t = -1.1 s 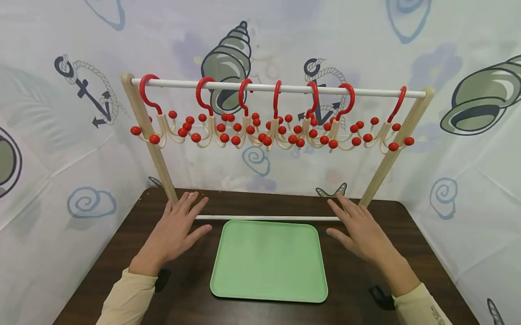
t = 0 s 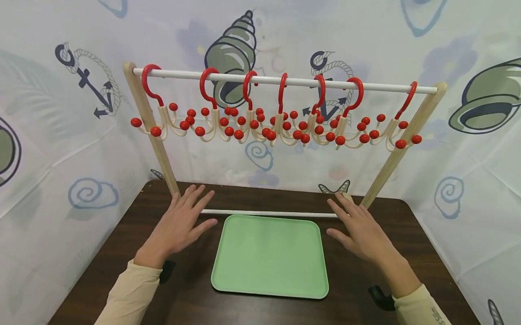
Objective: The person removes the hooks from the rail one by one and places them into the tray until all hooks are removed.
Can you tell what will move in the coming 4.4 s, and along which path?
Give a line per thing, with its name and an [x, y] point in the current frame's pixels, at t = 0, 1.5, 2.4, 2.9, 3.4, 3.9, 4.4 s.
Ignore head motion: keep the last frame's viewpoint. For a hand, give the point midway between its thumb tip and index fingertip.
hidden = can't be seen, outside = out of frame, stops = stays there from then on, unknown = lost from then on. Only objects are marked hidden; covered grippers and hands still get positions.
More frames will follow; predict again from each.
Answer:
red and cream multi-prong hook: [392, 125] [392, 125] [392, 125] [393, 124] [394, 123] [399, 120] [409, 119]
left hand: [207, 207] [204, 213] [169, 194] stops
right hand: [321, 215] [326, 212] [397, 122] [386, 122] [387, 121] [392, 116] [403, 115]

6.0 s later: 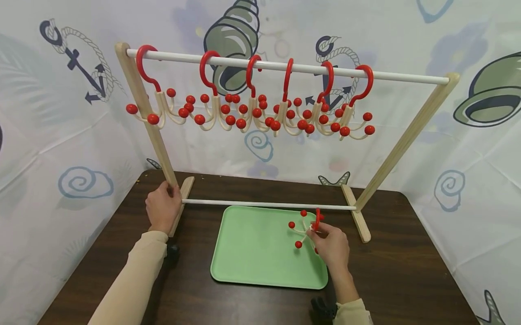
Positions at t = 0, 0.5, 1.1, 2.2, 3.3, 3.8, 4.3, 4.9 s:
right hand: [303, 228] [298, 225] [299, 222] [298, 223] [342, 190] [363, 119] [343, 105] [340, 106]

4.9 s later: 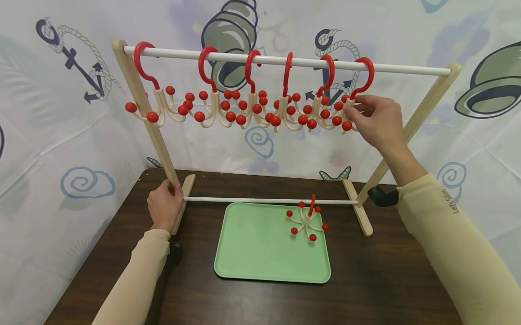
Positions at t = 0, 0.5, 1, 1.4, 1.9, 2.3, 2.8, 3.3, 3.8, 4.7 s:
red and cream multi-prong hook: [348, 106] [358, 101] [378, 94] [392, 109] [371, 173] [347, 220] [327, 245] [317, 249] [314, 248] [311, 247]
right hand: [340, 101] [351, 96] [371, 91] [384, 107] [365, 173] [340, 221] [321, 243] [310, 247] [306, 244] [304, 248]

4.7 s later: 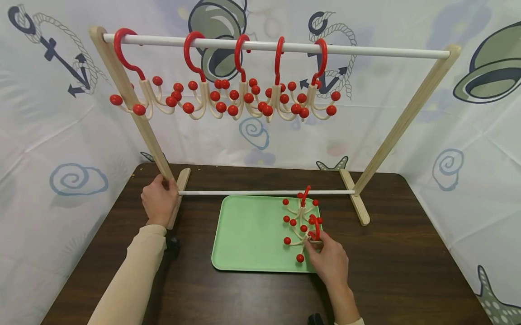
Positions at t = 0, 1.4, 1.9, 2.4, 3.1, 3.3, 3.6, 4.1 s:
right hand: [301, 240] [332, 224] [339, 169] [323, 102] [304, 88] [303, 87] [303, 90] [311, 85]

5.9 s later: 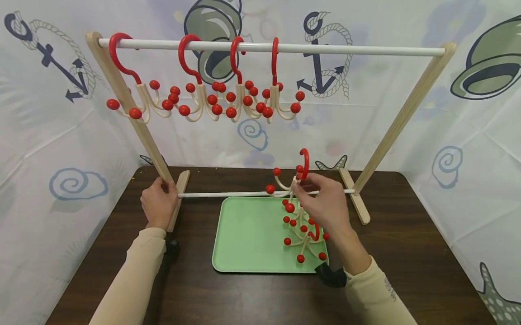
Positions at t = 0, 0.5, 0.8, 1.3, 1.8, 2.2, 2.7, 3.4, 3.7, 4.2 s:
red and cream multi-prong hook: [296, 183] [269, 205] [272, 206] [276, 209] [277, 209] stops
right hand: [287, 184] [259, 205] [262, 206] [267, 206] [269, 207] [270, 206] [270, 209] [270, 200] [275, 197] [295, 169]

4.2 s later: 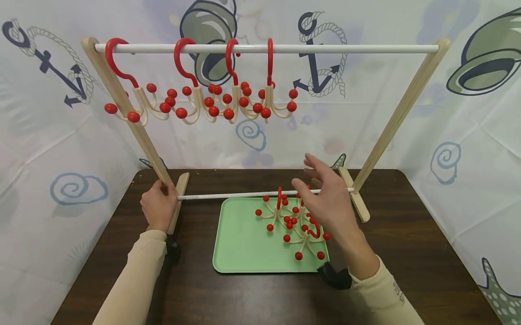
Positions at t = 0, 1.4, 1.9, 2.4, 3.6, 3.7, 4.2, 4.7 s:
red and cream multi-prong hook: [269, 91] [268, 91] [271, 91] [279, 89] [307, 112] [307, 129] [292, 193] [276, 236]
right hand: [292, 168] [263, 94] [265, 94] [274, 92] [297, 115] [298, 131] [285, 197] [268, 239]

